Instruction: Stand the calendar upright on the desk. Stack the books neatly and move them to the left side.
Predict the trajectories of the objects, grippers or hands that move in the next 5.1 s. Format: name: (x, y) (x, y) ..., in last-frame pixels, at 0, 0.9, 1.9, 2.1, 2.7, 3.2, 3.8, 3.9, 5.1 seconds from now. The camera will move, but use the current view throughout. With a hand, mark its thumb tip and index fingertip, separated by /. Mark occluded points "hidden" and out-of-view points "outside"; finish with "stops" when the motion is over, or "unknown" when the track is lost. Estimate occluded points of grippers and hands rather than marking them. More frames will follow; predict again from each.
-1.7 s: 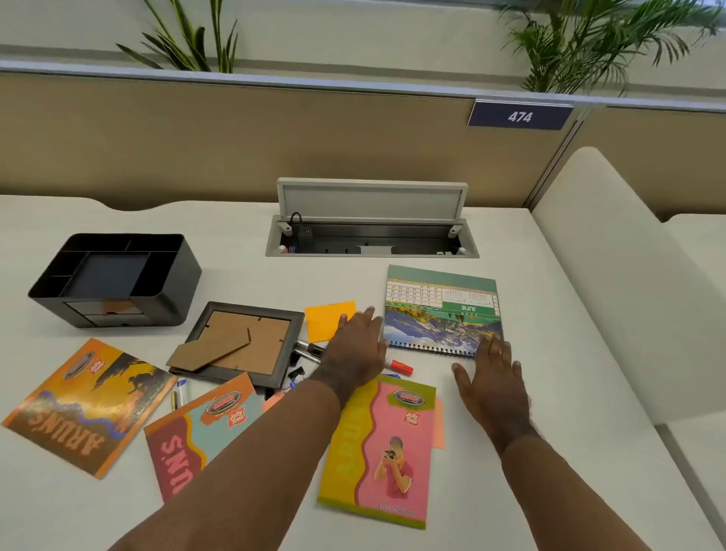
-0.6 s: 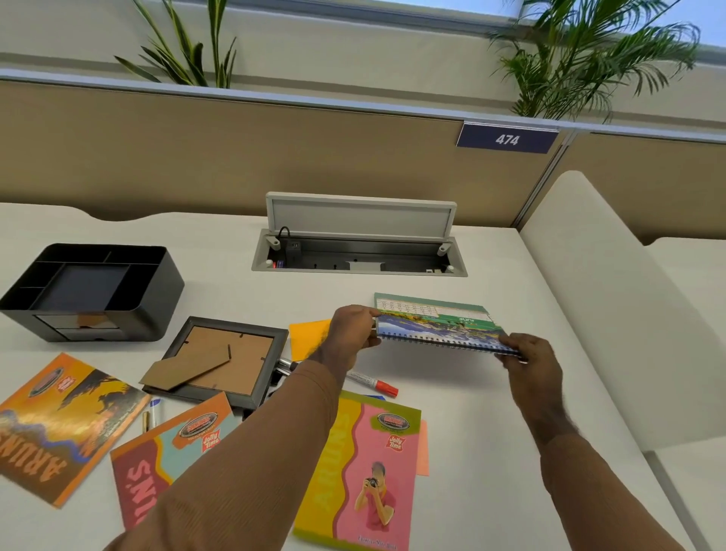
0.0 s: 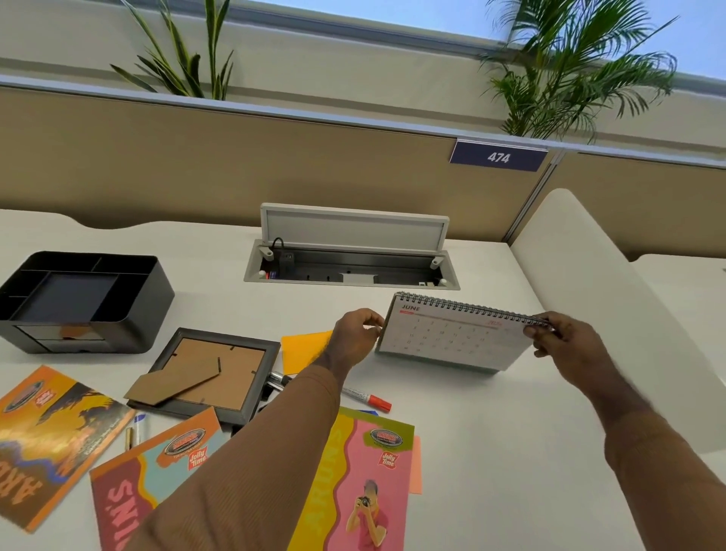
pink and yellow notebook: (357, 486) (357, 486) (357, 486) (357, 486) (357, 486) (355, 481) (356, 490) (348, 487) (95, 458)
notebook with ship cover: (157, 477) (157, 477) (157, 477) (157, 477) (157, 477) (157, 477) (157, 477) (157, 477) (159, 544)
left hand: (374, 326)/(382, 324) (379, 318)/(389, 323) (384, 311)/(391, 304) (372, 319)/(375, 303) (244, 457)/(230, 394) (173, 475)/(166, 412) (145, 498)/(153, 439) (149, 509)/(158, 451) outside/(20, 444)
right hand: (529, 329)/(525, 328) (513, 360)/(509, 351) (519, 364)/(524, 352) (547, 386)/(556, 359) (423, 515)/(447, 466) (325, 509)/(409, 476) (376, 493)/(372, 483) (366, 494)/(366, 479) (203, 487)/(206, 480)

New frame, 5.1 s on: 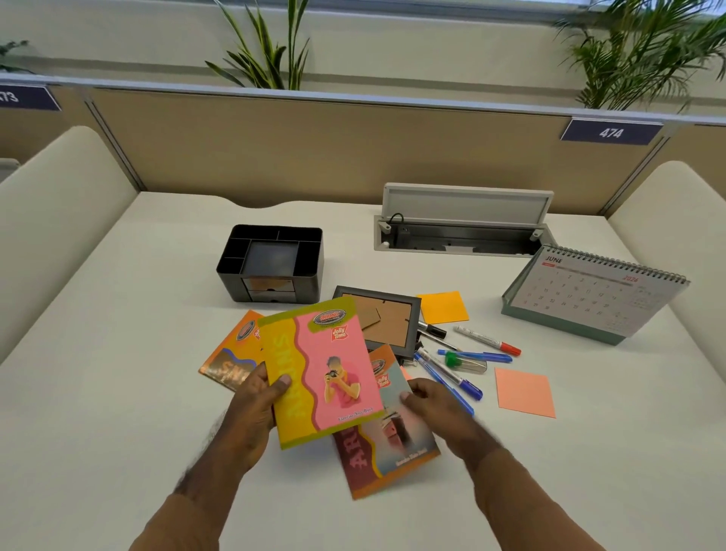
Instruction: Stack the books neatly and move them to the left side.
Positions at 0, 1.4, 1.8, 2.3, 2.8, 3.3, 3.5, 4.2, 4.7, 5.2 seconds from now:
notebook with ship cover: (383, 426) (358, 380) (372, 367) (371, 368) (328, 359) (296, 374) (287, 382) (213, 360) stops
orange notebook: (236, 354) (236, 354) (268, 362) (272, 363) (256, 376) (247, 395) hidden hidden hidden hidden
left hand: (288, 375)/(289, 353) (319, 370)/(325, 355) (247, 367)/(201, 365) (254, 372)/(201, 363) (217, 340)/(226, 340) (231, 345)/(257, 345) (231, 346)/(260, 346) (176, 369)/(183, 346) (177, 365)/(185, 347) (172, 360)/(175, 345)
right hand: (403, 393)/(399, 391) (386, 370)/(386, 361) (402, 362)/(403, 350) (400, 362)/(406, 348) (361, 350)/(360, 337) (330, 359)/(327, 350) (320, 363)/(320, 343) (267, 354)/(241, 346) (272, 362)/(251, 358) (263, 349)/(250, 340)

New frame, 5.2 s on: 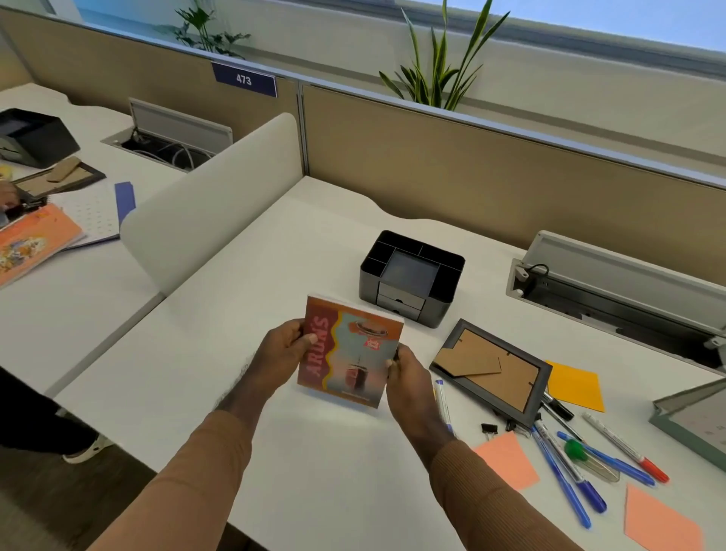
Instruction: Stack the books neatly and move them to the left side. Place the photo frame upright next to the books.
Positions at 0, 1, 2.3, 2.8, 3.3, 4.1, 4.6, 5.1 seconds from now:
notebook with ship cover: (349, 352) (260, 348) (254, 344) stops
brown photo frame: (491, 373) (491, 373) (490, 369) (495, 369) (507, 351) (488, 330) (486, 332) (509, 324)
left hand: (313, 338)/(320, 326) (234, 325)/(233, 335) (415, 364)/(415, 336) (457, 374)/(451, 351) (460, 346)/(457, 333) (459, 342)/(460, 339) (442, 333)/(453, 333) (461, 315)/(473, 318)
right hand: (394, 360)/(382, 346) (287, 370)/(276, 354) (523, 409)/(526, 394) (523, 402)/(543, 392) (538, 364)/(535, 365) (529, 339)/(533, 323) (504, 337)/(502, 325) (542, 332)/(533, 319)

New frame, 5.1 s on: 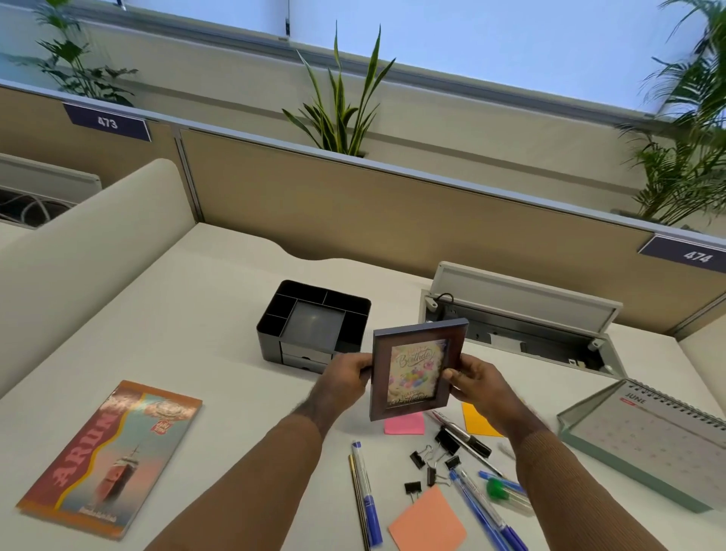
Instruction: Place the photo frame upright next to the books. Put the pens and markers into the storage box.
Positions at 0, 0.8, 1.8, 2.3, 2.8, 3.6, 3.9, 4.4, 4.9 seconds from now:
brown photo frame: (416, 369) (292, 318) (175, 326) (181, 330) (174, 327) stops
grey marker with blue cap: (495, 517) (495, 517) (495, 517) (495, 517) (495, 517) (495, 517) (495, 517) (513, 525) (503, 498)
left hand: (368, 368)/(381, 368) (238, 327)/(257, 318) unknown
right hand: (447, 374)/(437, 362) (327, 319)/(319, 309) (213, 314)/(207, 308) (220, 313)/(215, 311) (214, 316)/(231, 294) (491, 500)/(529, 458) (542, 543)/(576, 497) (515, 538)/(510, 514) (502, 519)/(496, 492)

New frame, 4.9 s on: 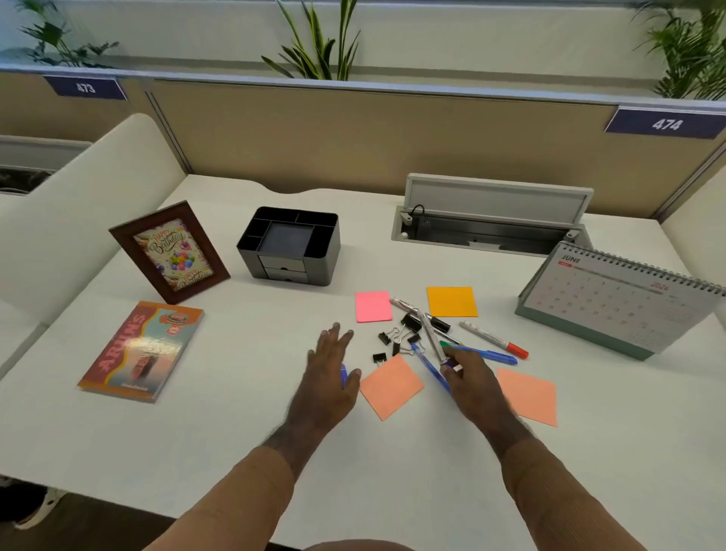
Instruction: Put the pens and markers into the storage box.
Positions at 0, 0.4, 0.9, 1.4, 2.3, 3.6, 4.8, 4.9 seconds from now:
grey marker with blue cap: (433, 341) (404, 337) (261, 244) (241, 242) (247, 240) (241, 237) stops
white marker with black cap: (422, 315) (422, 315) (422, 315) (422, 315) (415, 312) (245, 216) (240, 237) (237, 236)
white marker with blue cap: (343, 370) (343, 370) (343, 370) (343, 370) (343, 370) (343, 370) (345, 347) (352, 336)
left hand: (357, 368)/(351, 329) (361, 339)/(366, 330) (226, 240)/(225, 234) (230, 233)/(233, 228) (237, 235)/(240, 219) (209, 221)/(209, 209) (231, 237)/(241, 224) (226, 235)/(235, 217)
right hand: (445, 366)/(444, 350) (380, 341)/(384, 333) (431, 332)/(431, 322) (446, 353)/(446, 342) (442, 322)/(434, 311) (432, 304)/(434, 293) (351, 367)/(352, 345) (357, 359)/(356, 339)

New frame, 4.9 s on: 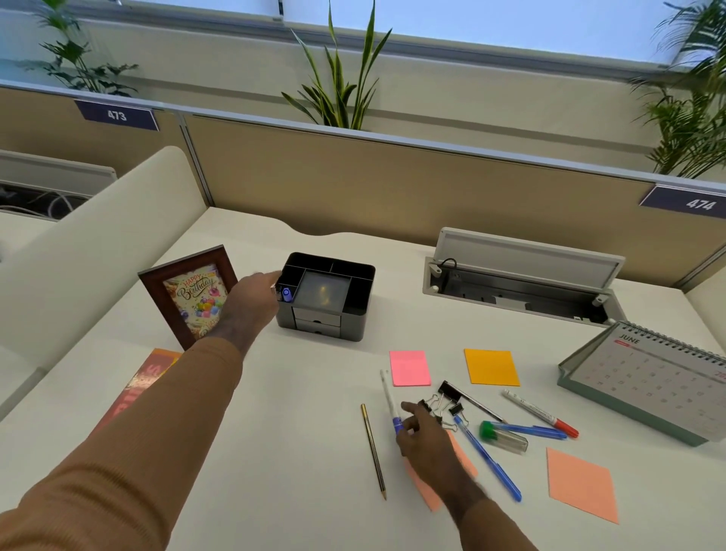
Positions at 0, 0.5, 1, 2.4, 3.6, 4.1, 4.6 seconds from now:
white marker with blue cap: (391, 404) (433, 375) (350, 310) (286, 289) stops
white marker with red cap: (540, 414) (540, 414) (540, 414) (540, 402) (288, 258) (286, 273) (287, 280)
left hand: (266, 287)/(275, 267) (383, 370)/(385, 359) (308, 308)/(309, 301) (269, 285)/(282, 271) (267, 248)/(273, 241) (267, 260)/(281, 251) (272, 275)/(286, 265)
right hand: (402, 434)/(399, 409) (420, 373)/(415, 364) (475, 398)/(471, 376) (567, 423)/(556, 410) (506, 390)/(505, 376) (500, 419)/(495, 406) (494, 433)/(488, 420)

